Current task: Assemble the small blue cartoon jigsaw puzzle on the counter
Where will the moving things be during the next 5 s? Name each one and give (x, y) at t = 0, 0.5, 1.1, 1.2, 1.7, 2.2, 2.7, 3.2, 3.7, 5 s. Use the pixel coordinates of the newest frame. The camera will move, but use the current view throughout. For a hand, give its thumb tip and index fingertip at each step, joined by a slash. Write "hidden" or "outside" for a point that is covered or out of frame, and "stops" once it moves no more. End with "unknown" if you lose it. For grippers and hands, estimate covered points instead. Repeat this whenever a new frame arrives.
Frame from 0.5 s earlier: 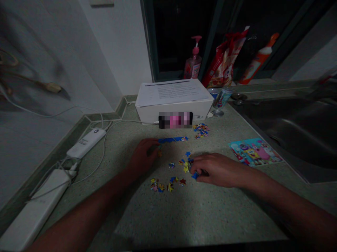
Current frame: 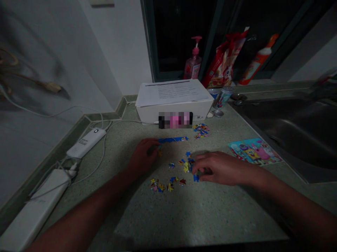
blue jigsaw edge piece: (196, 178) (198, 177) (193, 146) (193, 141) (188, 137) (188, 138) (190, 137) (186, 154) (189, 182) (189, 182)
right hand: (201, 179)/(194, 178) (200, 179)/(197, 177) (195, 146)/(193, 145) (195, 141)/(193, 141) (192, 136)/(188, 137) (191, 136)/(188, 138) (192, 135)/(189, 136) (187, 152)/(184, 153) (195, 162)/(191, 164) (196, 148)/(194, 150)

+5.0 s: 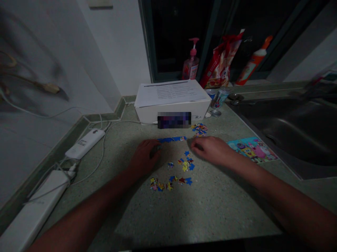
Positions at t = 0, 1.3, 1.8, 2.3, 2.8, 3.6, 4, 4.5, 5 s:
blue jigsaw corner piece: (191, 167) (189, 167) (186, 167) (186, 167) (186, 167) (187, 138) stops
right hand: (195, 147)/(192, 150) (193, 170)/(191, 167) (192, 169)/(186, 167) (191, 170)/(185, 166) (190, 170)/(185, 167) (189, 137)/(187, 138) (188, 136)/(186, 138) (189, 138)/(185, 135) (188, 139)/(187, 136)

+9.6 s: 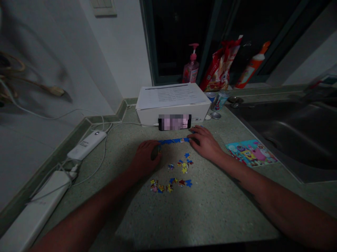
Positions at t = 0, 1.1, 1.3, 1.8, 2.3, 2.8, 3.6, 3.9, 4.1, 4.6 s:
right hand: (191, 140)/(187, 138) (191, 140)/(186, 138) (191, 140)/(187, 138) (190, 140)/(187, 138) (200, 133)/(191, 141) (188, 173)/(182, 175) (190, 189)/(187, 185) (196, 189)/(188, 186) (196, 188)/(189, 186) (197, 182)/(192, 184)

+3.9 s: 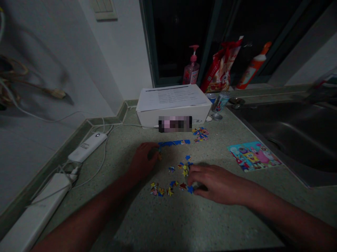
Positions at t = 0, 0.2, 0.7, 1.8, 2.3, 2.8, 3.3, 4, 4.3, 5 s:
blue jigsaw edge piece: (191, 189) (191, 189) (191, 186) (188, 143) stops
right hand: (197, 192)/(189, 189) (197, 191)/(190, 189) (198, 186)/(193, 187) (191, 145)/(188, 144) (191, 144)/(188, 144) (191, 145)/(189, 143) (192, 146)/(188, 145) (193, 146)/(188, 145) (193, 144)/(189, 142) (192, 143)/(186, 141)

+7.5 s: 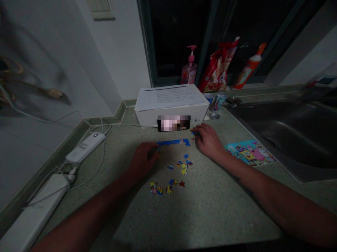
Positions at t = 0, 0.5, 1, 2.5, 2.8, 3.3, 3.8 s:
right hand: (198, 137)/(192, 130) (198, 137)/(192, 130) (198, 137)/(192, 130) (193, 146)/(184, 146) (203, 137)/(193, 137) (191, 156)/(183, 155) (191, 157)/(186, 157)

